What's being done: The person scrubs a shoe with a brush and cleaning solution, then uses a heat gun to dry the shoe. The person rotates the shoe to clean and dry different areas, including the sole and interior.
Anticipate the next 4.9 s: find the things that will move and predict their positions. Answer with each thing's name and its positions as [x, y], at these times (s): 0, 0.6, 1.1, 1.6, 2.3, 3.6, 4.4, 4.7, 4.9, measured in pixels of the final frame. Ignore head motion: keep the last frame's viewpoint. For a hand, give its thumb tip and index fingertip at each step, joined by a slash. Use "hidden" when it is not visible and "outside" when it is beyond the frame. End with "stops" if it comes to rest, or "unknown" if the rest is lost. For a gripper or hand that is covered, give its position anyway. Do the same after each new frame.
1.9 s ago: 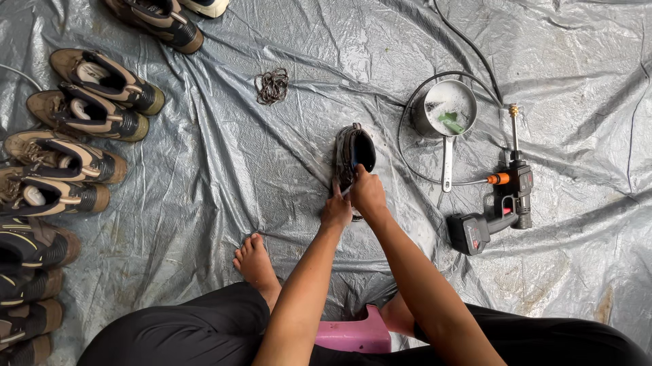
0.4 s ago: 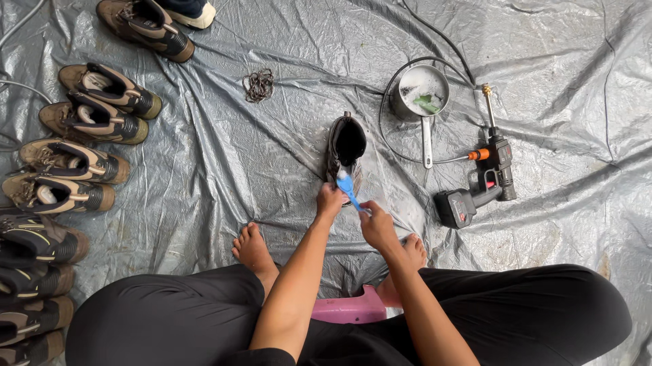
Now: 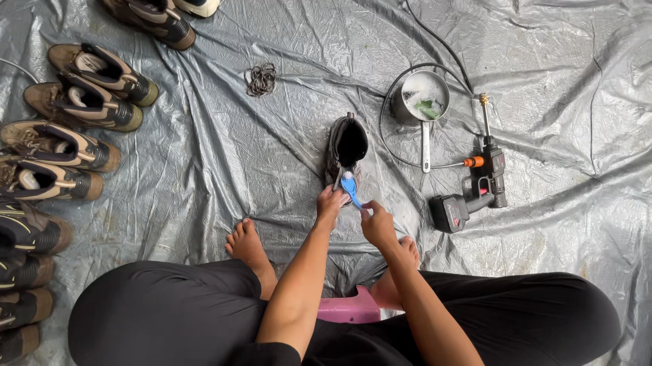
blue long-handled brush: [352, 192] [343, 168] [347, 170] [364, 136] [406, 132] [343, 185] [334, 183] [335, 156] [333, 169]
left hand: [342, 188]/[341, 184] [341, 182]/[341, 179] [342, 183]/[341, 180] [347, 143]/[333, 122] [315, 142]/[307, 130] [316, 163]/[331, 168] [314, 162]/[331, 162] [313, 161]/[336, 165] [312, 151]/[336, 161]
right hand: [362, 211]/[361, 209] [349, 182]/[351, 182] [353, 186]/[354, 187] [372, 158]/[373, 155] [415, 157]/[414, 154] [360, 201]/[358, 198] [351, 198]/[349, 194] [352, 178]/[350, 173] [353, 188]/[351, 183]

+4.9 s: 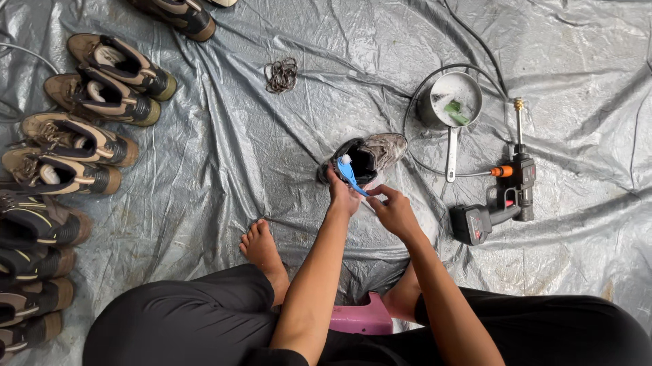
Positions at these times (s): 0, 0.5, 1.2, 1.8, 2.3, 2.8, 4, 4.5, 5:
blue long-handled brush: [350, 178] [436, 121] [460, 88] [462, 112] stops
green scrub brush: [455, 112] [455, 112] [455, 112] [430, 120] [366, 161] [355, 152] [345, 185] [354, 160] [355, 170]
left hand: [327, 156]/[351, 164] [322, 159]/[333, 171] [368, 176]/[348, 137] [369, 174]/[341, 144] [368, 187]/[341, 153] [360, 189]/[340, 154] [352, 185]/[339, 154] [360, 190]/[339, 161] [356, 187]/[335, 154]
right hand: [371, 198]/[369, 193] [448, 149]/[446, 142] [449, 112]/[448, 103] [438, 132]/[431, 142] [367, 182]/[376, 174] [363, 163]/[361, 149] [353, 198]/[350, 179] [358, 172]/[356, 154] [359, 184]/[355, 163]

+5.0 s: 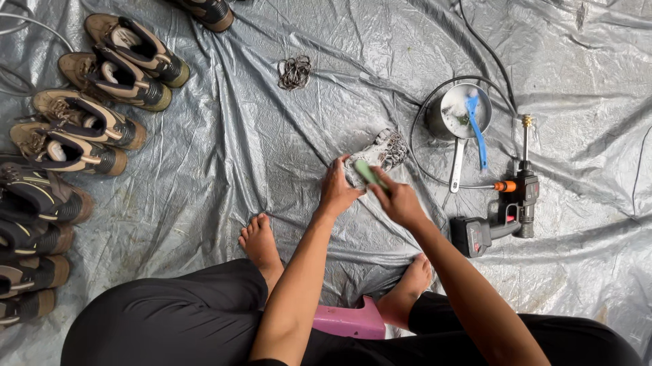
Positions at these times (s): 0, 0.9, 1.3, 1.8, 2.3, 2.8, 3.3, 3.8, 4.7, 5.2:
soapy brown hiking shoe: [375, 158] [377, 157] [379, 167] [395, 161] [394, 165] stops
green scrub brush: [368, 174] [352, 176] [392, 163] [384, 170] [416, 151] [401, 137] [403, 149] [403, 137] [407, 134] [417, 165]
left hand: [366, 191]/[349, 157] [361, 192]/[349, 161] [373, 199]/[354, 164] [396, 188]/[372, 157] [396, 196]/[375, 163] stops
right hand: [369, 188]/[368, 167] [358, 191]/[356, 171] [392, 175]/[392, 159] [390, 186]/[386, 167] [416, 162]/[415, 153] [400, 147]/[400, 136] [401, 161]/[401, 150] [398, 149]/[400, 137] [403, 147]/[405, 140] [417, 176]/[418, 164]

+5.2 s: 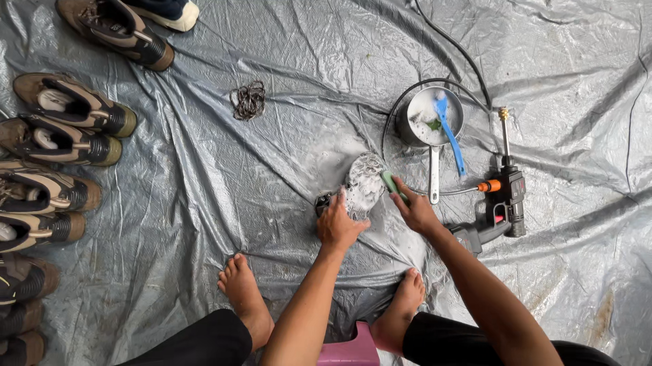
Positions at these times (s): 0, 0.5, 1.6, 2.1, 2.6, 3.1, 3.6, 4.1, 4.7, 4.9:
soapy brown hiking shoe: [361, 187] [361, 187] [346, 211] [347, 223] [327, 223] [306, 209] [316, 209] [294, 226] [273, 225] [272, 220]
green scrub brush: [390, 183] [386, 179] [367, 236] [363, 243] [350, 226] [339, 224] [293, 244] [326, 218] [298, 239] [299, 235]
left hand: [368, 221]/[340, 188] [370, 220]/[342, 185] [325, 208]/[347, 204] [328, 223]/[355, 221] [304, 224]/[342, 229] [275, 221]/[319, 210] [278, 216]/[309, 221] [294, 224]/[260, 221] [256, 222]/[250, 222] [255, 217]/[247, 220]
right hand: [391, 196]/[392, 180] [385, 191]/[386, 176] [366, 261]/[368, 228] [366, 273]/[366, 241] [348, 250]/[347, 216] [336, 246]/[336, 214] [296, 268]/[293, 231] [325, 230]/[324, 211] [300, 260]/[300, 237] [298, 255]/[298, 231]

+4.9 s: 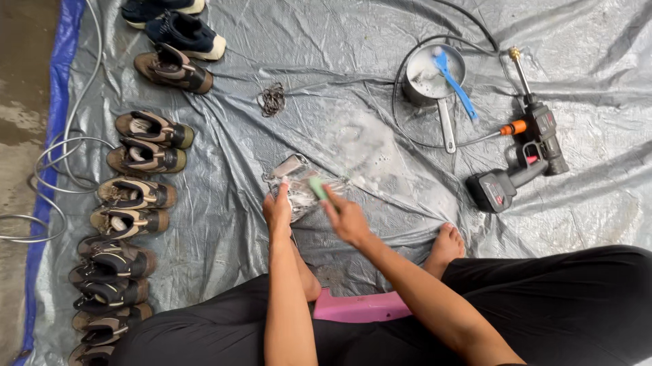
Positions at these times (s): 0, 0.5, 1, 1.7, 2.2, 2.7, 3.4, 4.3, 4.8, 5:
soapy brown hiking shoe: [301, 188] [313, 192] [355, 177] [357, 179] [357, 182] [361, 179] [372, 165] [348, 145] [342, 146] [340, 149]
green scrub brush: [319, 189] [357, 189] [386, 152] [350, 168] [370, 144] [401, 139] [445, 89] stops
black cordless pressure washer gun: [543, 135] [543, 135] [543, 135] [543, 135] [543, 135] [543, 135] [543, 135] [585, 113] [539, 73] [425, 175]
left hand: [284, 185]/[281, 193] [313, 205]/[284, 189] [353, 209]/[332, 185] [358, 192]/[348, 186] [347, 200]/[341, 189] [343, 197]/[338, 189] [372, 200]/[357, 175] [338, 144]/[334, 148] [331, 139]/[332, 145] [325, 138]/[327, 140]
right hand: [320, 204]/[319, 187] [355, 197]/[356, 187] [385, 160]/[386, 146] [354, 175]/[348, 163] [375, 153]/[369, 141] [396, 151]/[398, 135] [538, 102]/[542, 95] [565, 147]/[568, 147] [534, 139]/[544, 136] [439, 219]/[455, 231]

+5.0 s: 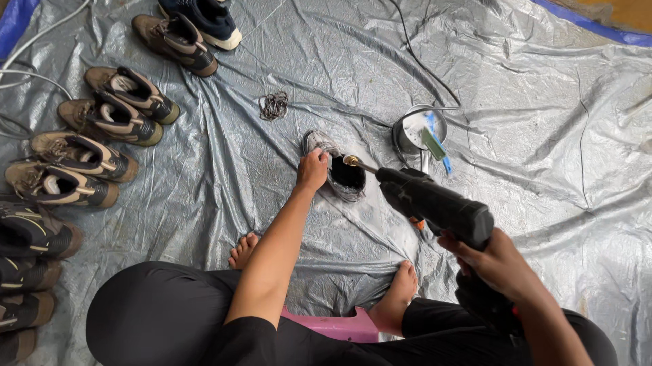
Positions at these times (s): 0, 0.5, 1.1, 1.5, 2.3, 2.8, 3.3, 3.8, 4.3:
soapy brown hiking shoe: [335, 167] [337, 166] [333, 160] [330, 160] [307, 133] [267, 124] [265, 100] [288, 100] [269, 130]
black cordless pressure washer gun: [433, 203] [415, 200] [393, 148] [405, 155] [415, 157] [403, 173] [400, 179] [407, 175] [410, 181]
left hand: [325, 153]/[324, 155] [323, 145]/[323, 147] [317, 137]/[317, 138] [311, 138]/[301, 155] [261, 115]/[270, 128] [211, 91]/[223, 97] [254, 60]/[226, 60] [294, 77]/[266, 64] [216, 95]/[226, 110]
right hand: [442, 243]/[452, 256] [423, 234]/[435, 246] [397, 171]/[421, 192] [411, 176]/[427, 189] [423, 170]/[430, 176] [414, 182]/[421, 188] [412, 201]/[417, 208] [419, 194]/[421, 200] [423, 196]/[427, 204]

